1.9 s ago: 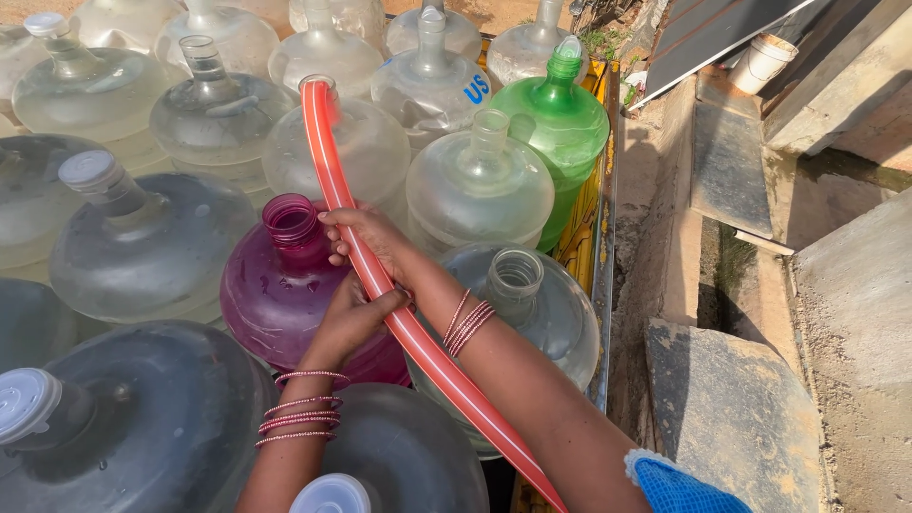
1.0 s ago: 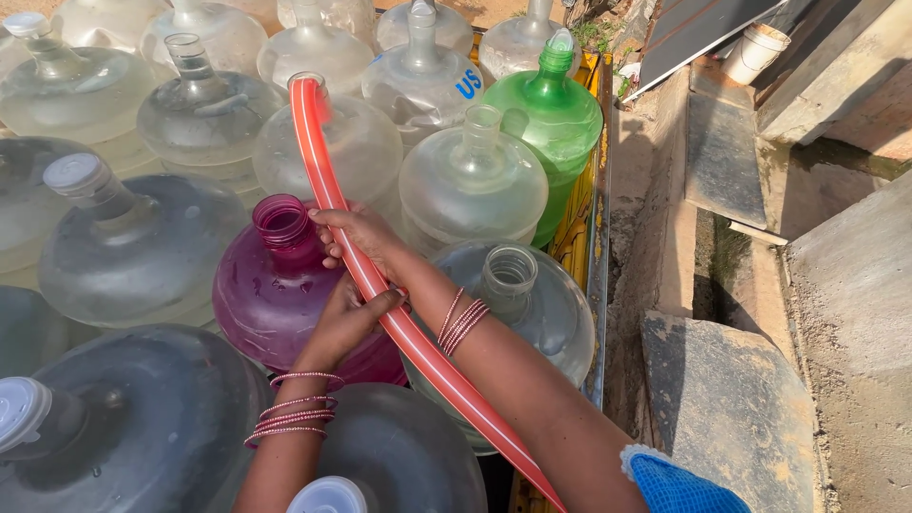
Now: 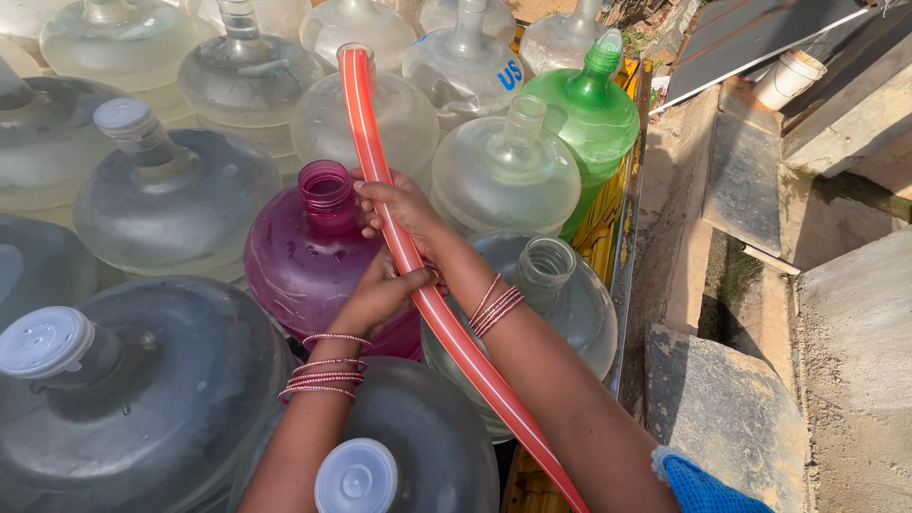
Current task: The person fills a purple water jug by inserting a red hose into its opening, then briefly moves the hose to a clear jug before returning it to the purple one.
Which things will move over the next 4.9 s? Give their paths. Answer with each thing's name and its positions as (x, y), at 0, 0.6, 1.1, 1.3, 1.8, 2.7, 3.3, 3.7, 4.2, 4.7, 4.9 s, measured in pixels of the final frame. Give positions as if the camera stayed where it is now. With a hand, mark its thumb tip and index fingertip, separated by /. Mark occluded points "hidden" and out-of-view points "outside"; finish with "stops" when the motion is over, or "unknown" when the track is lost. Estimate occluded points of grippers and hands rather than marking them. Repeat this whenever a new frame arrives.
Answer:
right hand: (358, 185)/(351, 173) (353, 182)/(350, 178) (354, 187)/(362, 198) (356, 184)/(364, 192) (357, 180)/(359, 189) (365, 175)/(371, 191) (352, 182)/(360, 191) stops

